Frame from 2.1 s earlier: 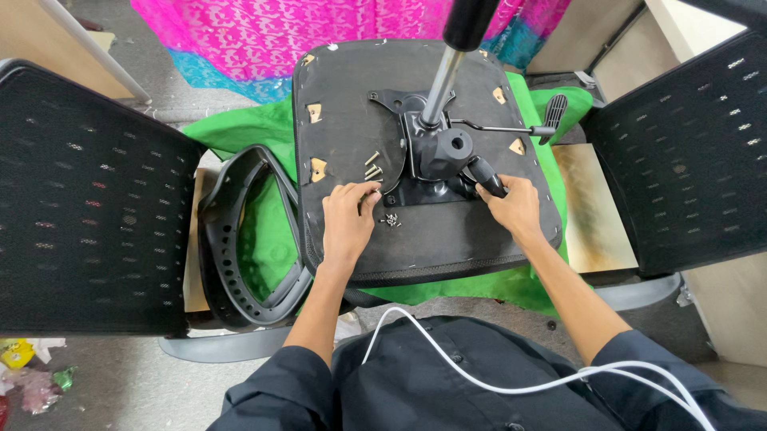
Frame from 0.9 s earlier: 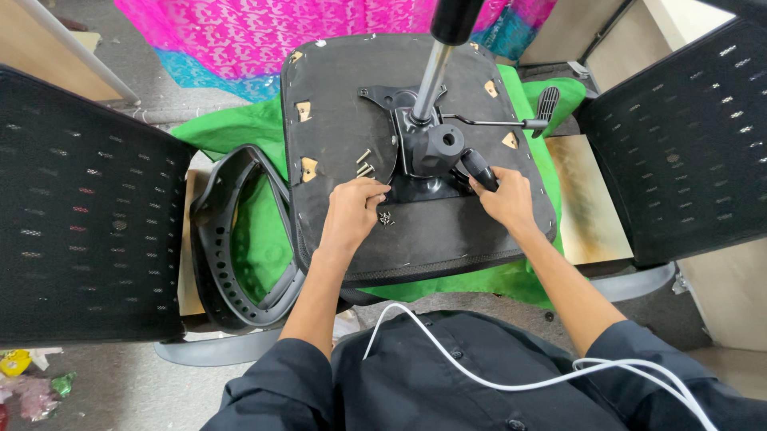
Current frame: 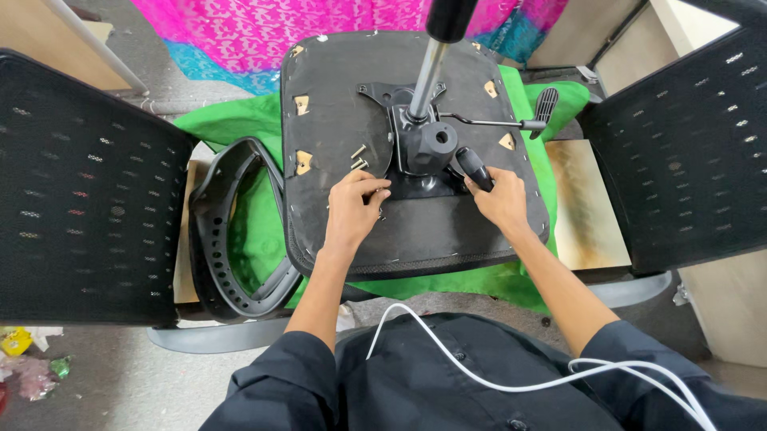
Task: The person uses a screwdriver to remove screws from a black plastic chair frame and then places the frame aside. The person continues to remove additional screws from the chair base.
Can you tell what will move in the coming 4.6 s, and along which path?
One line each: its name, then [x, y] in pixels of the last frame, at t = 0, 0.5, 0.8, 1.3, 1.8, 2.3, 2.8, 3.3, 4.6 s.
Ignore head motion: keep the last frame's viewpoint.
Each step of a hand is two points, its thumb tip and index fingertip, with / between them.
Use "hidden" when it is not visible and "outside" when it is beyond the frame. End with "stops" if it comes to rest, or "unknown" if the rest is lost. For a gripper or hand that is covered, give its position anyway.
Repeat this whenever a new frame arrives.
black-handled screwdriver: [472, 168] [466, 165] [464, 164] [465, 167] [467, 171] [470, 173] [488, 143] [416, 127] [400, 130]
small metal screw: [388, 188] [371, 189] [371, 189] [374, 190] [375, 192] [375, 192] [372, 189] stops
left hand: [387, 193]/[387, 181] [381, 192]/[371, 163] [379, 196]/[371, 168] [383, 195]/[373, 172] [379, 197]/[379, 168] [384, 197]/[374, 164] [378, 197]/[367, 153] [379, 195]/[361, 155] [376, 196]/[365, 162]
right hand: [468, 180]/[477, 180] [460, 177]/[468, 177] [459, 177]/[467, 178] [461, 179]/[468, 178] [464, 183]/[470, 181] [462, 185]/[476, 187] [479, 148]/[476, 145] [409, 124]/[417, 102] [391, 133]/[400, 108]

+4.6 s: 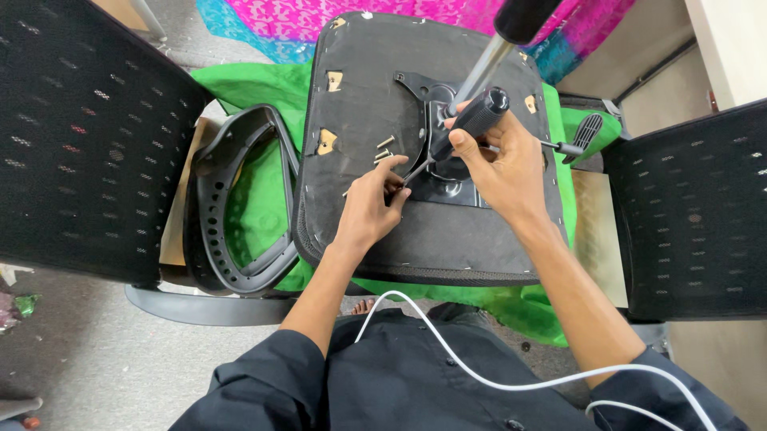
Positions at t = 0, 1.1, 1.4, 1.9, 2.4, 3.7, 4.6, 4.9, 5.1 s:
black-handled screwdriver: [459, 132] [446, 127] [437, 130] [445, 126] [443, 128] [451, 138] [450, 124] stops
left hand: [408, 193]/[405, 157] [407, 192]/[405, 164] [407, 194]/[404, 163] [405, 195]/[404, 164] [416, 188]/[409, 178] [414, 183]/[420, 167] stops
right hand: [452, 133]/[462, 109] [434, 134]/[439, 111] [407, 147]/[436, 119] [423, 151]/[431, 122] [409, 157]/[442, 146] [425, 163]/[421, 122] [424, 160]/[437, 130] [421, 159]/[434, 131] [427, 161]/[426, 121]

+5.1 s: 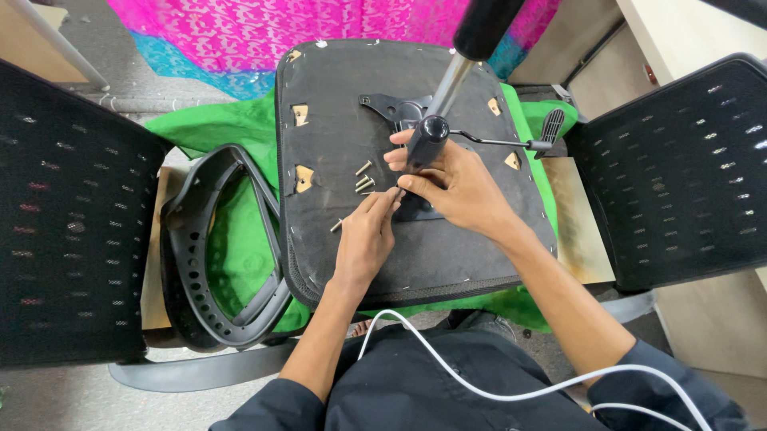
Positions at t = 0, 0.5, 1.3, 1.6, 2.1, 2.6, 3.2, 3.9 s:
right hand: [405, 182]/[398, 143] [402, 182]/[405, 146] [401, 173]/[397, 134] [396, 184]/[409, 152] [406, 178]/[393, 142] [397, 183]/[407, 162] [413, 171]/[405, 127] [412, 174]/[405, 132]

